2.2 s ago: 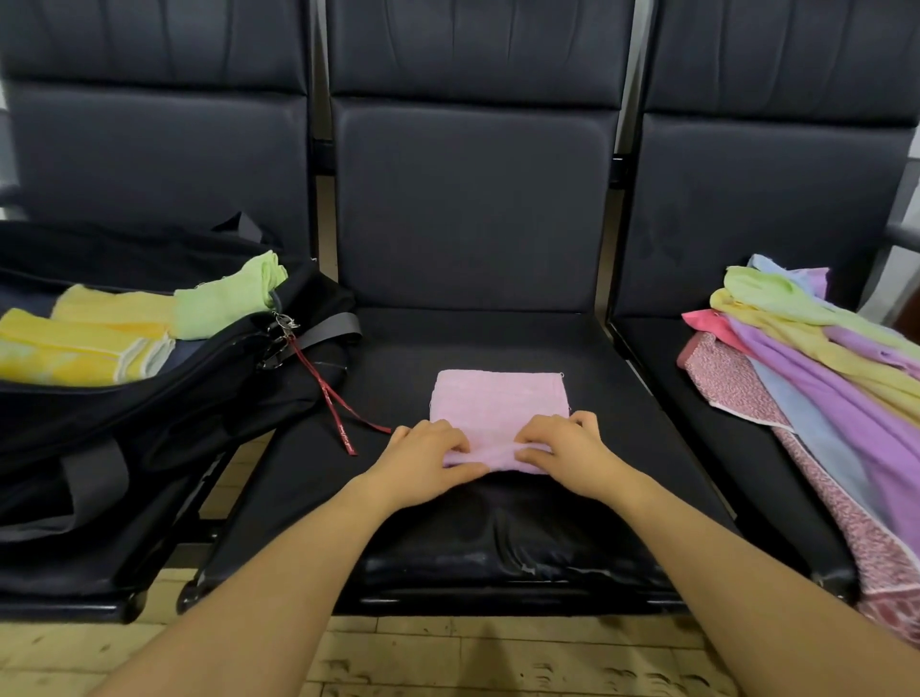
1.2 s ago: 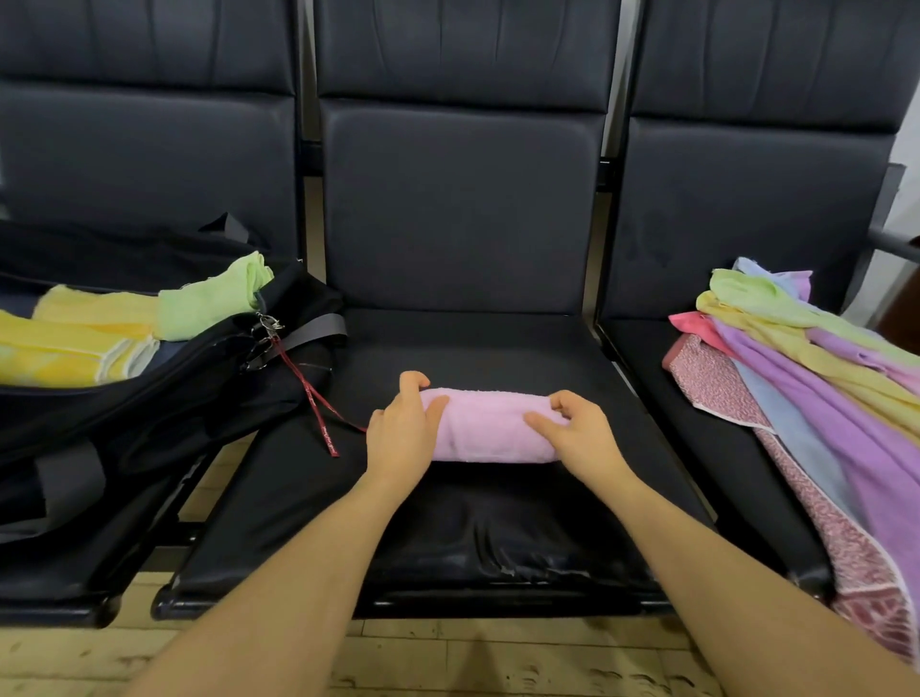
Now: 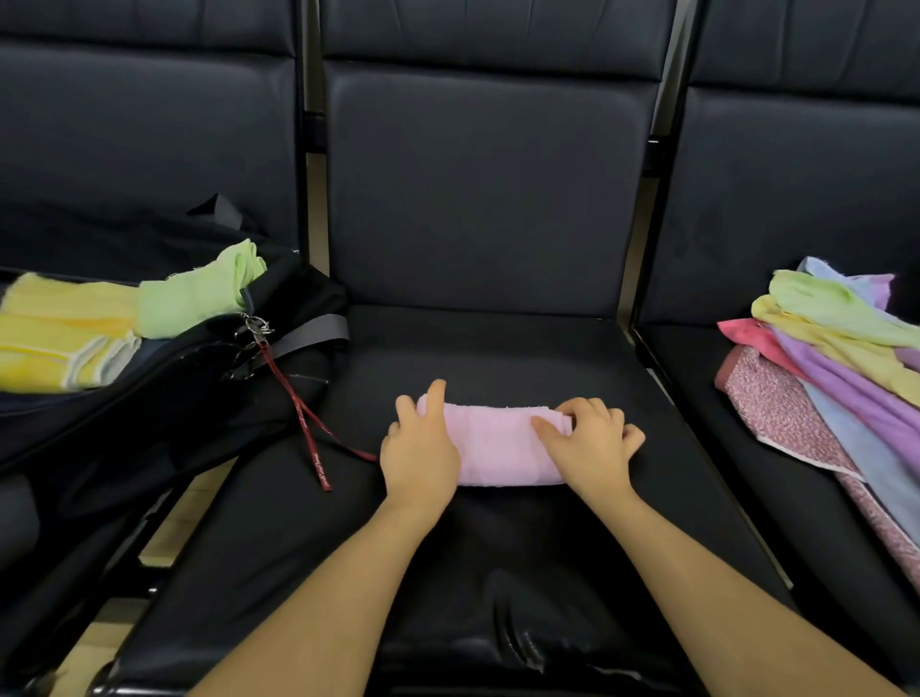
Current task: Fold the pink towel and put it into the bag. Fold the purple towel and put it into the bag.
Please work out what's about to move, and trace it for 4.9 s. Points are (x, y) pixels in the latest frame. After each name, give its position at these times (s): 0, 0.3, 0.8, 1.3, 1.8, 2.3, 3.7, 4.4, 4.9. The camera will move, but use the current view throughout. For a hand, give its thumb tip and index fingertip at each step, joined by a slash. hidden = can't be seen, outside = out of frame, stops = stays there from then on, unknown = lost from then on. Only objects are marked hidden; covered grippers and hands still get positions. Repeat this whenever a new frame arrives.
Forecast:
light pink towel: (499, 446) (494, 445) (490, 449) (420, 395) (211, 307) (197, 310) (104, 338) (166, 319) (166, 319)
left hand: (419, 434)/(426, 372) (430, 417)/(415, 399) (439, 413)/(420, 399) (325, 358)/(310, 345) (42, 256)/(26, 251) (81, 271)/(74, 272) (169, 284)/(192, 285) (774, 446)/(767, 411) outside
right hand: (542, 415)/(555, 413) (538, 414)/(561, 410) (527, 423)/(549, 425) (458, 366)/(489, 360) (182, 251)/(222, 247) (173, 257)/(202, 253) (309, 309)/(315, 274) (878, 450)/(863, 423) outside

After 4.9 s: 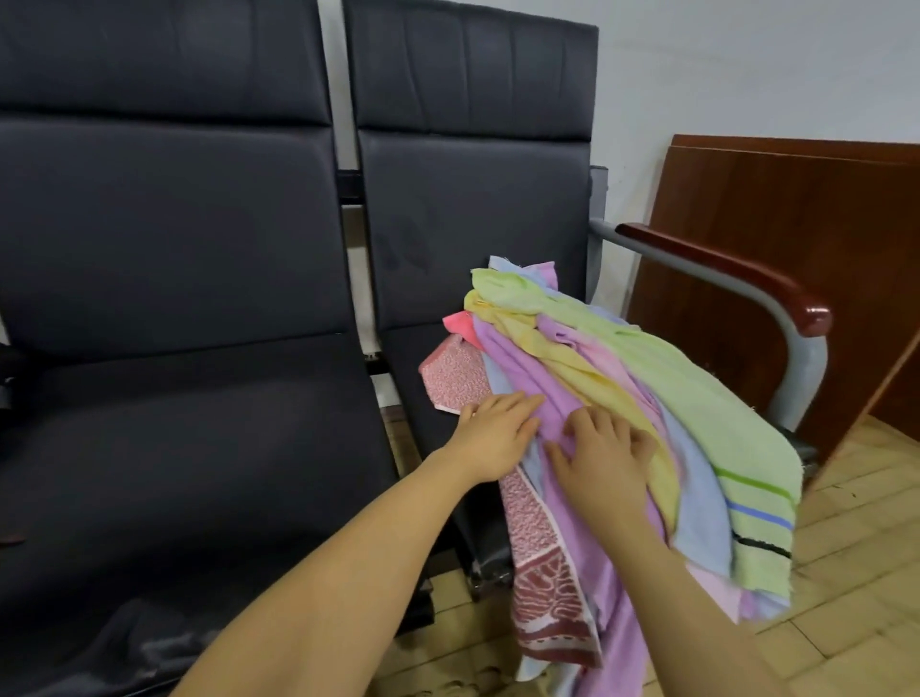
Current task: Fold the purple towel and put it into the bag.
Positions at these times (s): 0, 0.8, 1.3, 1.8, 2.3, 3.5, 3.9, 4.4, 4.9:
purple towel: (578, 481) (565, 472) (527, 491) (512, 489) (316, 500) (233, 544) (230, 506) (227, 506) (132, 532)
left hand: (535, 416)/(542, 395) (466, 387)/(465, 415) (411, 410)/(412, 433) (384, 344)/(395, 370) (148, 332)/(156, 369) (99, 560)/(144, 534) (134, 495)/(147, 483) (146, 491)/(139, 493) (4, 418)/(13, 423)
right hand: (550, 443)/(570, 442) (521, 429)/(527, 447) (483, 440)/(490, 440) (503, 353)/(495, 356) (269, 327)/(258, 335) (219, 523)/(227, 487) (217, 463)/(221, 447) (250, 442)/(250, 452) (207, 385)/(195, 368)

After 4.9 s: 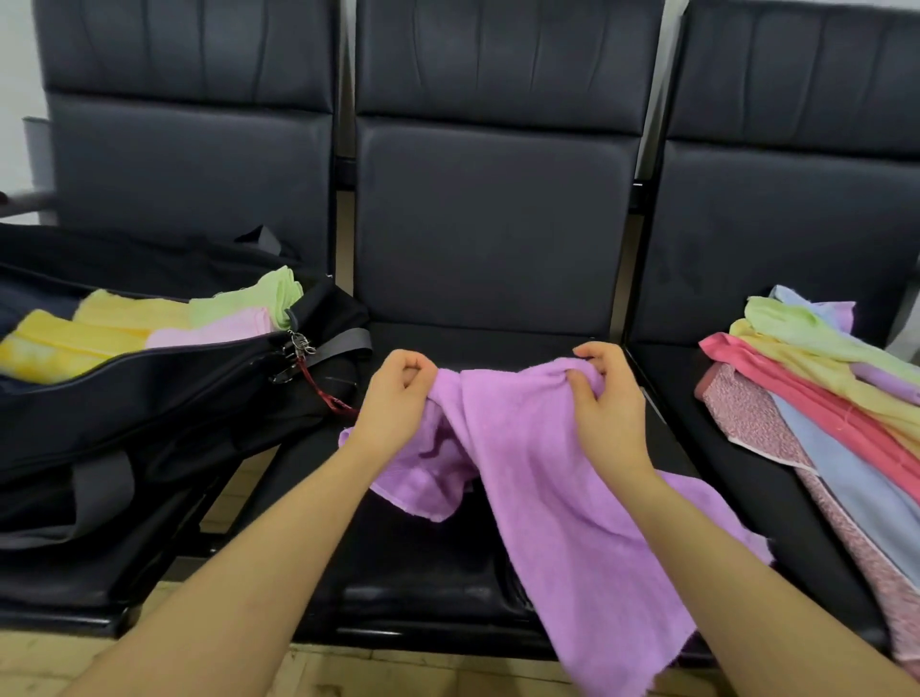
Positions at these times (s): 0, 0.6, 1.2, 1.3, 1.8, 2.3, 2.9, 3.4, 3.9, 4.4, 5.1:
purple towel: (553, 489) (532, 515) (527, 513) (528, 510) (521, 510) (524, 502) (517, 511) (519, 496) (527, 502) (531, 508) (509, 509)
left hand: (427, 364)/(434, 369) (427, 416)/(425, 422) (469, 442)/(446, 452) (460, 436)/(448, 449) (447, 366)/(447, 380) (458, 368)/(451, 393) (429, 376)/(434, 353) (431, 399)/(416, 419) (470, 417)/(460, 412) (489, 418)/(493, 428) (415, 343)/(430, 339)
right hand: (577, 372)/(571, 355) (442, 498)/(434, 502) (512, 441)/(494, 439) (512, 440)/(497, 440) (473, 412)/(475, 425) (531, 363)/(516, 363) (476, 409)/(480, 397) (464, 401)/(459, 410) (495, 416)/(495, 425) (514, 408)/(499, 398) (577, 354)/(579, 336)

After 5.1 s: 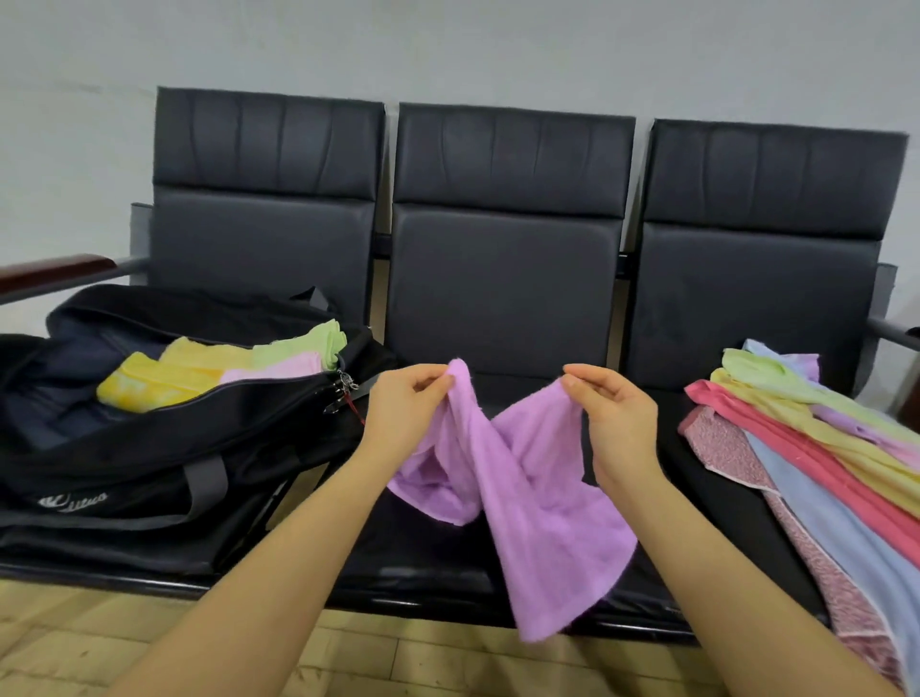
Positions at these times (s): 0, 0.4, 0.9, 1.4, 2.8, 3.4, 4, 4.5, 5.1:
purple towel: (517, 496) (515, 414) (538, 413) (534, 478) (567, 387) (542, 402) (568, 384) (576, 408) (560, 437)
left hand: (449, 373)/(459, 371) (414, 254)/(423, 233) (433, 253)/(428, 241) (424, 389)/(441, 359) (417, 208)/(397, 167) (385, 230)/(388, 211) (388, 165)/(391, 171) (397, 187)/(375, 166) (399, 261)/(396, 262)
right hand: (565, 381)/(565, 368) (639, 257)/(646, 226) (689, 267)/(696, 239) (646, 366)/(641, 343) (815, 187)/(798, 175) (760, 247)/(770, 219) (837, 188)/(818, 193) (877, 197)/(872, 179) (764, 277)/(757, 280)

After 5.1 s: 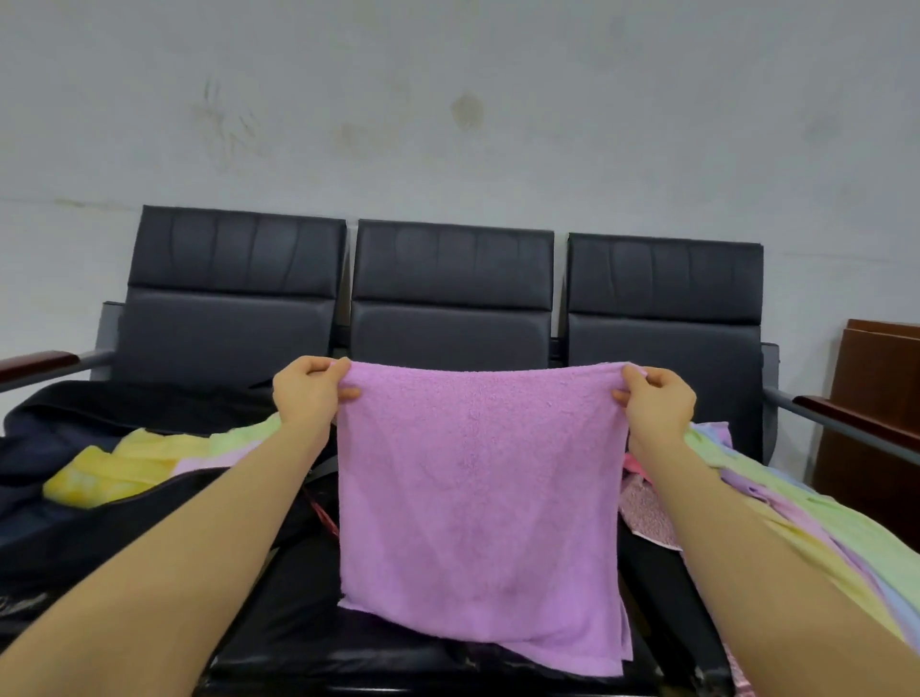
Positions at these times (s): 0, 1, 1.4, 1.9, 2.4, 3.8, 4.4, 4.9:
purple towel: (480, 510) (476, 490) (470, 551) (470, 547) (469, 549) (435, 562) (485, 559) (470, 564)
left hand: (344, 363)/(342, 364) (359, 425)/(358, 430) (362, 484)/(359, 494) (368, 485)/(364, 494) (424, 507)/(414, 499) (380, 498)/(374, 474) (505, 504)/(487, 474) (444, 551)/(444, 534)
right hand: (630, 370)/(626, 372) (599, 431)/(595, 432) (580, 490)/(576, 496) (568, 479)/(566, 484) (514, 500)/(516, 483) (442, 569)/(443, 540) (529, 536)/(525, 542) (468, 540)/(458, 525)

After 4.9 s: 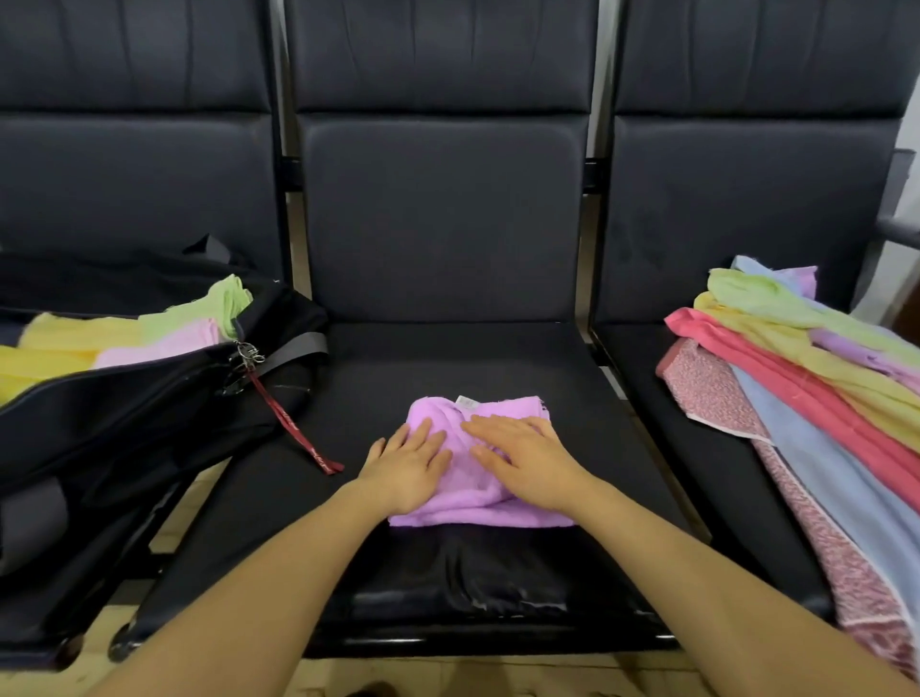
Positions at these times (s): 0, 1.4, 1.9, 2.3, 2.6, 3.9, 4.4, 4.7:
purple towel: (477, 464) (483, 465) (471, 458) (470, 460) (468, 460) (476, 457) (483, 455) (484, 443)
left hand: (444, 449)/(444, 426) (453, 418)/(455, 393) (442, 475)/(451, 470) (452, 498)/(463, 495) (450, 510)/(467, 492) (458, 502)/(431, 492) (445, 456)/(437, 452) (433, 417)/(419, 423)
right hand: (473, 441)/(460, 420) (506, 423)/(497, 404) (497, 456)/(500, 430) (543, 466)/(547, 492) (505, 469)/(512, 443) (506, 454)/(506, 464) (524, 489)/(533, 480) (524, 420)/(535, 414)

